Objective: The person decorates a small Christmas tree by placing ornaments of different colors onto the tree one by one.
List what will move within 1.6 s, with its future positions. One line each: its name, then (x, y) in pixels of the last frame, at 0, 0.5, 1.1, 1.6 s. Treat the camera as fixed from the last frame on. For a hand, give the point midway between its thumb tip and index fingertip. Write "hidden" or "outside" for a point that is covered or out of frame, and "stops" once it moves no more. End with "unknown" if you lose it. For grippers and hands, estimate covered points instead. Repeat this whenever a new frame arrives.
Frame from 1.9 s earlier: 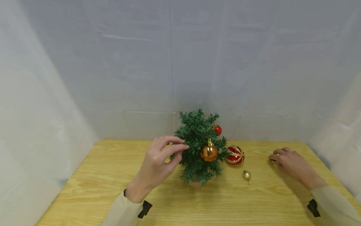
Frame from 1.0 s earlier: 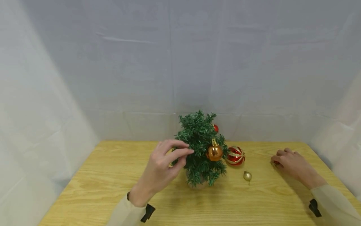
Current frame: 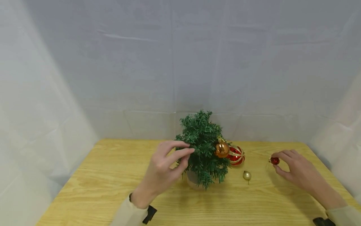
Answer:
left hand: (186, 152) (180, 152) (176, 151) (177, 153)

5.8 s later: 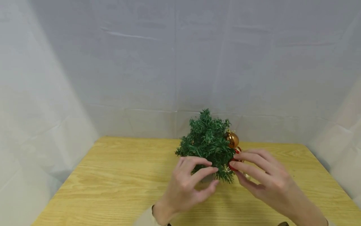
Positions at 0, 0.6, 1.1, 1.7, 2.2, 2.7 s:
small dark red ball ornament: (234, 166) (226, 169) (232, 171) (240, 176) (239, 180) (208, 182)
left hand: (212, 174) (214, 175) (207, 172) (203, 170) stops
right hand: (227, 168) (221, 173) (225, 173) (224, 176) (216, 177) (216, 176)

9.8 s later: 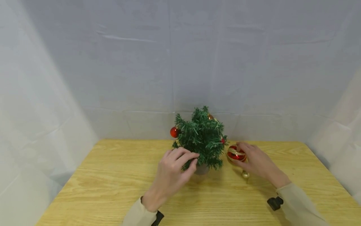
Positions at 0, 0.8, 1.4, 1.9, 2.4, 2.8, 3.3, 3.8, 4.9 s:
large red and gold striped ornament: (237, 154) (242, 155) (248, 156) (253, 157) (252, 158) (250, 159) (247, 161) (243, 164) (226, 170)
left hand: (192, 157) (190, 156) (189, 155) (189, 156) (189, 156) (189, 156) (189, 156) (191, 157) (201, 169)
right hand: (228, 154) (230, 154) (236, 154) (242, 156) (243, 158) (241, 160) (238, 164) (234, 168) (219, 176)

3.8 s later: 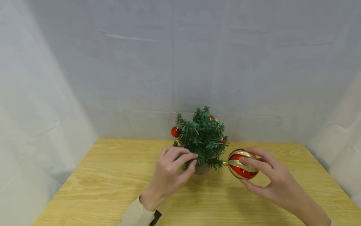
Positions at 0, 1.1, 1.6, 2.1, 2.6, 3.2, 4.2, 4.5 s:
large red and gold striped ornament: (243, 164) (226, 171) (224, 172) (227, 172) (227, 172) (226, 172) (232, 181) (232, 188)
left hand: (192, 157) (202, 169) (200, 170) (192, 171) (194, 174) (199, 175) stops
right hand: (235, 169) (219, 176) (217, 177) (220, 178) (220, 177) (219, 178) (218, 181) (215, 185)

